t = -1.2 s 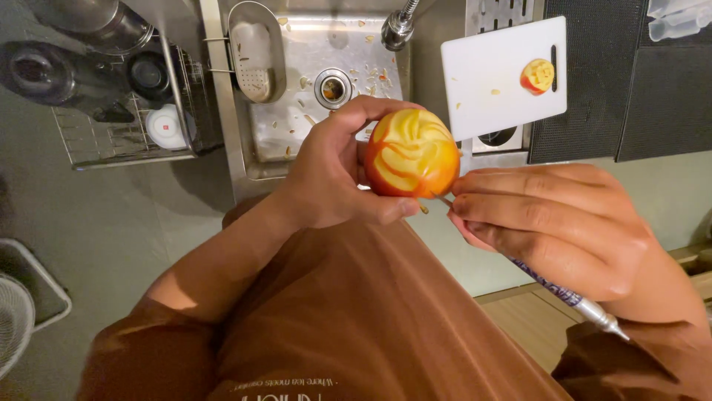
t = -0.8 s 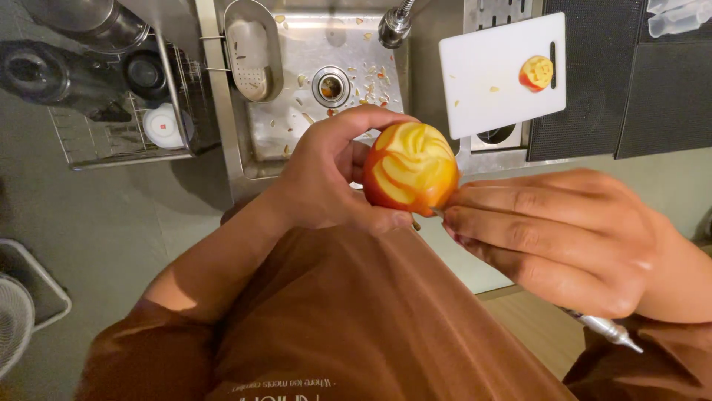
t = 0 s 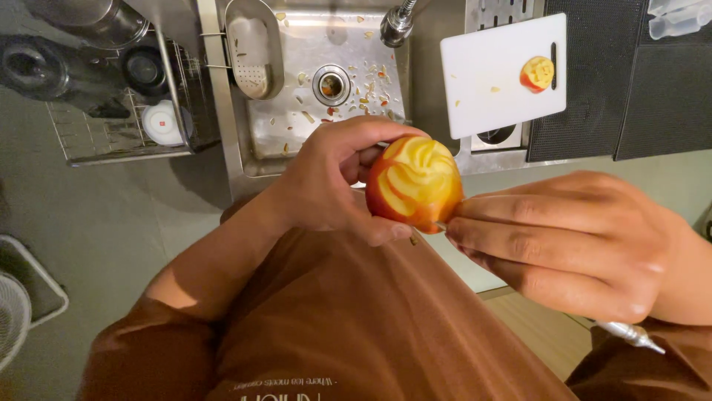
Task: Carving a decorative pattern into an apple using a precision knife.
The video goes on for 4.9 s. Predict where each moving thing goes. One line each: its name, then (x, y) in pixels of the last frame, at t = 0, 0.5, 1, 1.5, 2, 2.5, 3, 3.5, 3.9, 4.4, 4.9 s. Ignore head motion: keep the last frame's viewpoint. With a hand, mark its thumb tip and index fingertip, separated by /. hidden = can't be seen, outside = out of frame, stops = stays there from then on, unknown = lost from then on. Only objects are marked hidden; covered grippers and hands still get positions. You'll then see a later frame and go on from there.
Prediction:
large carved red and yellow apple: (414, 183) (415, 190) (414, 198) (416, 197) (417, 206) (416, 209) (413, 211) (413, 219) (414, 217) (417, 213) (420, 214)
metal precision carving knife: (547, 288) (561, 295) (574, 299) (572, 301) (577, 304) (582, 306) (570, 301) (577, 306) (582, 304) (592, 305) (598, 302)
left hand: (402, 236)/(423, 138) (401, 240)/(427, 143) (396, 248)/(430, 152) (411, 252)/(434, 150) (404, 260)/(437, 161) (401, 262)/(438, 165) (398, 264)/(438, 169) (394, 272)/(438, 176) (394, 268)/(437, 174) (400, 269)/(441, 171) (406, 270)/(444, 169)
right hand: (501, 278)/(490, 241) (504, 282)/(503, 248) (504, 289)/(513, 261) (499, 280)/(507, 258) (504, 288)/(522, 271) (507, 293)/(528, 275) (522, 312)/(542, 281) (512, 304)/(540, 280) (509, 293)/(547, 277) (518, 292)/(549, 278) (523, 284)/(555, 269)

